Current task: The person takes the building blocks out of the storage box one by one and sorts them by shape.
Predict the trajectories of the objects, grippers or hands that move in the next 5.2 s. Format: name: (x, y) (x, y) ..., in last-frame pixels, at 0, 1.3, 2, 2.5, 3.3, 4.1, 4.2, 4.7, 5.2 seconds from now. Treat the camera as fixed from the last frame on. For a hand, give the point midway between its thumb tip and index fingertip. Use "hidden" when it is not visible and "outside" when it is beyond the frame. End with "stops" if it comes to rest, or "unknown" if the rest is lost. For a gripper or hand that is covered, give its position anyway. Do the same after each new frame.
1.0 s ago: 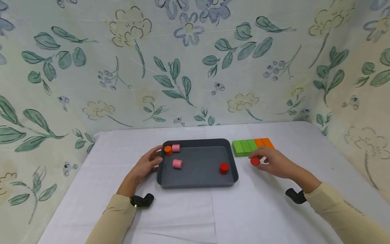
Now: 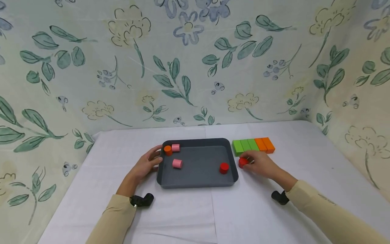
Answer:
red cylinder block: (224, 167) (224, 167) (224, 167) (224, 168) (220, 168) (243, 150) (250, 149) (266, 152) (265, 155)
right hand: (245, 163) (248, 160) (232, 159) (227, 166) (222, 170) (244, 153) (252, 151) (268, 155) (268, 158)

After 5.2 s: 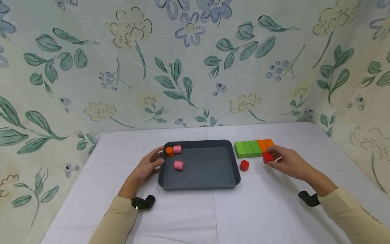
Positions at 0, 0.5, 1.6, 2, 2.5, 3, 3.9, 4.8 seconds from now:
red cylinder block: (268, 157) (260, 164) (253, 165) stops
right hand: (270, 160) (262, 165) (256, 166) (257, 165) (252, 154) (216, 155) (177, 166) (179, 162)

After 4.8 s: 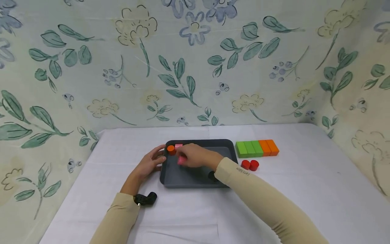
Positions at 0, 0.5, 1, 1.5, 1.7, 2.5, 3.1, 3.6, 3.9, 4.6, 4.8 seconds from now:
pink cylinder block: (182, 161) (193, 155) (210, 150) (241, 147) (250, 147) (270, 158) (267, 164) (264, 163) stops
right hand: (181, 161) (194, 157) (212, 152) (243, 150) (251, 150) (272, 160) (268, 165) (265, 166) (265, 166) (266, 165) (269, 158)

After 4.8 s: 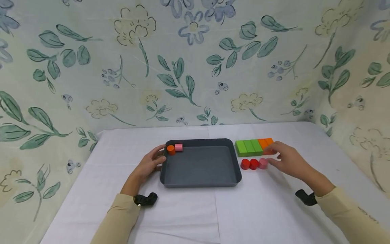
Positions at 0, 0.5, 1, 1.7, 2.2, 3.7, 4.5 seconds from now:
pink cylinder block: (179, 147) (179, 147) (179, 147) (178, 152) (178, 152) (205, 143) (261, 147)
right hand: (268, 157) (226, 152) (190, 154) (179, 152) (181, 152) (207, 146) (262, 150)

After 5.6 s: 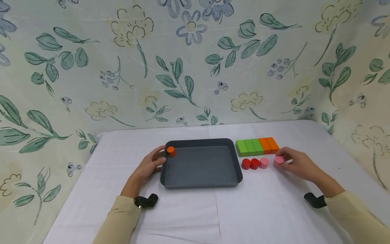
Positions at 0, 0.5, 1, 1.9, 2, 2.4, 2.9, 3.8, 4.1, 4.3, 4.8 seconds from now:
orange cylinder block: (171, 151) (171, 151) (171, 151) (171, 151) (171, 151) (171, 151) (171, 153) (207, 139) (229, 137) (241, 137) (284, 143)
right hand: (279, 162) (274, 163) (274, 163) (232, 152) (214, 154) (179, 153) (172, 156) (206, 141) (229, 138) (242, 138) (285, 144)

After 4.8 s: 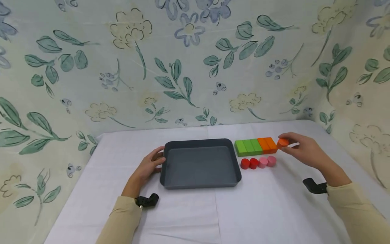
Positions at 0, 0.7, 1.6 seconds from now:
orange cylinder block: (283, 143) (286, 156) (281, 160)
right hand: (283, 144) (287, 157) (282, 163)

